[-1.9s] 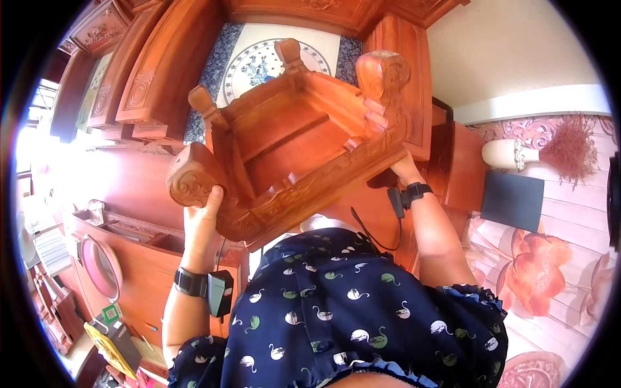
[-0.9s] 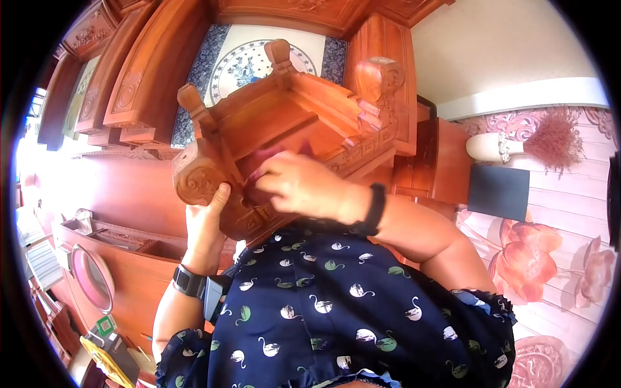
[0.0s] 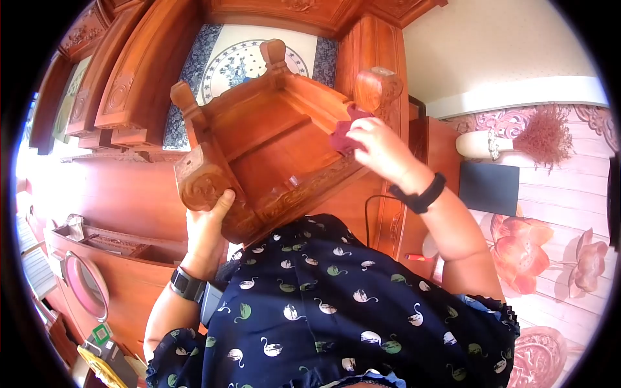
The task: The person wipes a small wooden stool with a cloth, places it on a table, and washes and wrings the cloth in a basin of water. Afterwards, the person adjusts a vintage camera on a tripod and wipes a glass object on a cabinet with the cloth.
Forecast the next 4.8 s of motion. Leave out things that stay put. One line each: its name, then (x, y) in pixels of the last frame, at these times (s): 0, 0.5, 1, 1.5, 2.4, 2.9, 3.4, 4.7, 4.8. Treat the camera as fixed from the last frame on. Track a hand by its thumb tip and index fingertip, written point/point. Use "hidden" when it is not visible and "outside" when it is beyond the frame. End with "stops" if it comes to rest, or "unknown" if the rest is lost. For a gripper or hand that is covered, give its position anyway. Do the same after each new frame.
carved wooden stool: (279, 144) (277, 139) (268, 140) (255, 137) (244, 132) stops
dark red cloth: (349, 131) (344, 135) (303, 19) (183, 154) (185, 133) (189, 133) (184, 127) (208, 99) (190, 110)
left hand: (227, 191)/(214, 175) (228, 196)/(213, 177) (238, 207)/(229, 191) (243, 213)/(229, 202) (249, 230)/(224, 204) stops
right hand: (358, 150)/(351, 139) (349, 155)/(339, 140) outside/(276, 1) (201, 158)/(187, 161) (196, 135)/(184, 138) (200, 132)/(191, 136) (193, 127)/(184, 128) (216, 101)/(210, 96) (197, 111)/(189, 105)

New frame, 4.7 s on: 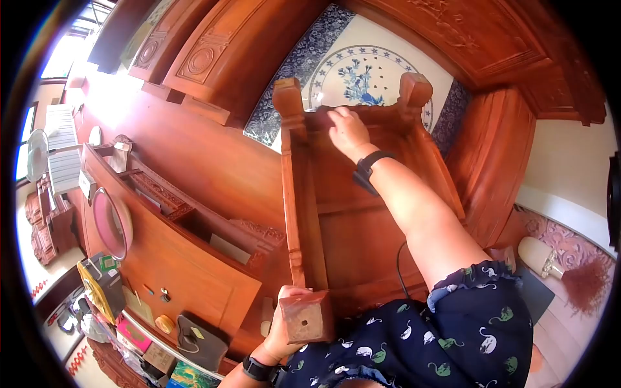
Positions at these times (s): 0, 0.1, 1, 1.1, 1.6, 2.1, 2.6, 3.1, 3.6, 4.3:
carved wooden stool: (364, 209) (364, 207) (367, 203) (367, 201) (370, 200) (367, 199) (374, 200) (375, 199) (376, 200) (373, 213)
dark red cloth: (322, 119) (296, 126) (345, 124) (329, 114) (325, 136) (322, 130) (336, 141) (369, 95) (397, 97) hidden
left hand: (327, 333)/(309, 295) (326, 332)/(308, 295) (325, 330)/(309, 295) (325, 329)/(313, 295) (326, 324)/(314, 294) (322, 318)/(311, 294) (327, 308)/(319, 285) (329, 306)/(320, 284) (325, 311)/(316, 290) (319, 326)/(308, 297)
right hand: (331, 127)/(325, 116) (304, 133)/(296, 118) (344, 111)/(340, 103) (329, 102)/(323, 89) (321, 116)/(315, 110) (321, 114)/(315, 107) (336, 124)/(327, 118) (370, 105)/(370, 102) (410, 127)/(402, 119) (401, 129)/(399, 127)

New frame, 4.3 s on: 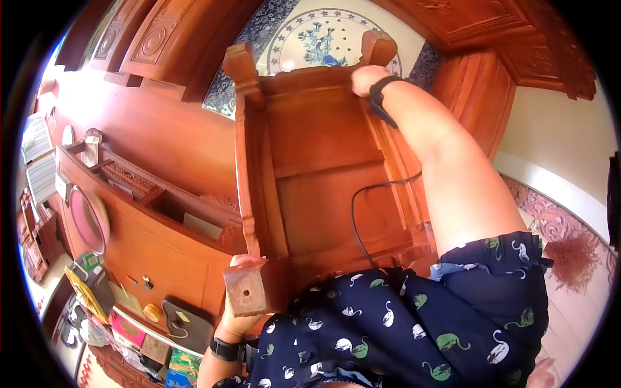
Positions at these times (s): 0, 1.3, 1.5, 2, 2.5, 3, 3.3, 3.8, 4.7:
carved wooden stool: (328, 175) (353, 235) (355, 249) (336, 244) (356, 158) (343, 58) (333, 41) (357, 43) (331, 76)
dark red cloth: hidden hidden hidden (553, 299) (470, 267) (496, 198) (480, 181) (472, 179) (472, 179)
left hand: (281, 299)/(265, 268) (252, 259)/(234, 216) (249, 261)/(235, 219) (223, 229)/(233, 190) (166, 69)/(200, 68) outside/(193, 10) (152, 19)/(167, 30) (123, 52)/(153, 41) (191, 88)/(195, 74)

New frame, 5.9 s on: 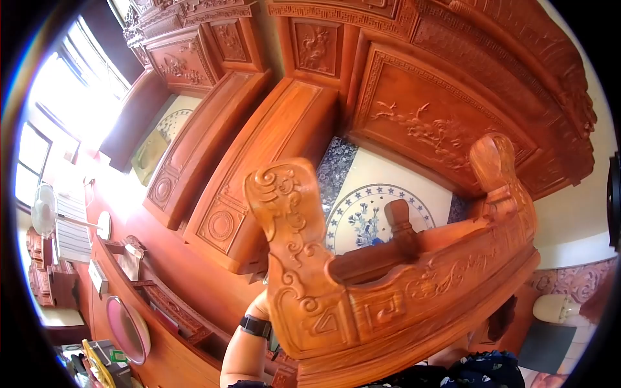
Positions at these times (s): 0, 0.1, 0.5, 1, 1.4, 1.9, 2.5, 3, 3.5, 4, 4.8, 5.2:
carved wooden stool: (393, 281) (407, 281) (432, 261) (418, 212) (395, 212) (410, 238) (393, 233) (391, 224) (387, 233) (387, 233) (395, 229) (380, 219)
left hand: (316, 298)/(310, 258) (321, 303)/(314, 262) (350, 322)/(342, 263) (380, 309)/(357, 279) (372, 319)/(345, 286) (381, 323)/(375, 296) (356, 295)/(358, 280) (354, 285)/(357, 274) (314, 307)/(324, 306) (300, 308)/(304, 303) (349, 287)/(327, 265) (350, 274)/(320, 254)

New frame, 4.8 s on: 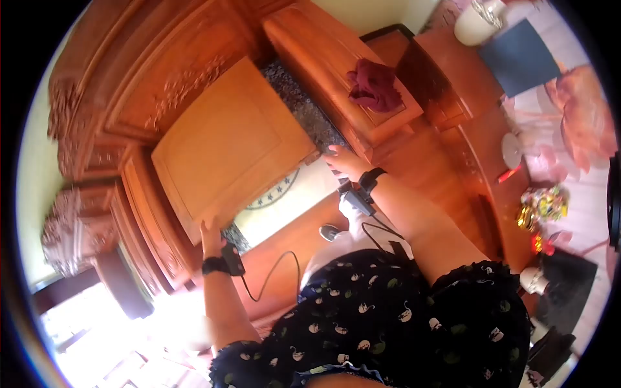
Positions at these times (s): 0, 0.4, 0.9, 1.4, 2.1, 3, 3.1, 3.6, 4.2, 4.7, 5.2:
carved wooden stool: (233, 147) (227, 151) (227, 156) (227, 159) (233, 154) (238, 145) (235, 142) (232, 148) (237, 144) (240, 149) (233, 148)
left hand: (215, 217)/(206, 219) (227, 205)/(211, 215) (188, 219)/(189, 231) (168, 184)/(178, 193) (169, 181)/(179, 185) (201, 200)/(175, 205) (197, 203)/(174, 210) (204, 222)/(192, 238) (200, 220)/(204, 221) (199, 221)/(205, 218) (201, 218)/(210, 220)
right hand: (321, 155)/(329, 149) (300, 153)/(312, 142) (293, 140)/(306, 125) (271, 110)/(287, 103) (278, 101)/(293, 92) (277, 130)/(296, 94) (277, 131)/(298, 94) (282, 125)/(318, 100) (288, 120)/(328, 105) (280, 125)/(321, 118) (274, 130)/(310, 104)

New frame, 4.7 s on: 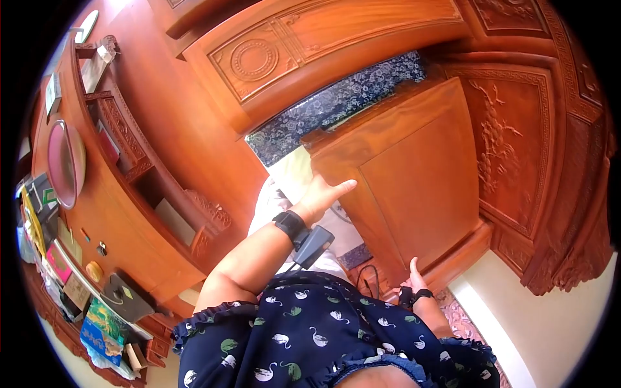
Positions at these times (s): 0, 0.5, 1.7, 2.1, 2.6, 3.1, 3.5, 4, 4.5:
dark red cloth: (416, 303) (416, 303) (418, 302) (409, 304) (253, 286) (172, 244) (123, 179) (85, 176) (40, 201)
left hand: (355, 183)/(345, 163) (358, 186)/(339, 168) (356, 234)/(359, 213) (370, 296)/(373, 271) (238, 303)/(250, 277) (144, 282)/(154, 258) (64, 197)/(84, 182) (61, 213)/(66, 199) (47, 235)/(47, 226)
right hand: (414, 257)/(405, 274) (413, 255)/(418, 272) (406, 310)/(424, 309) (417, 329)/(424, 310) (284, 345)/(284, 292) (186, 234)/(175, 223) (170, 147)/(166, 150) (84, 144)/(86, 140) unknown

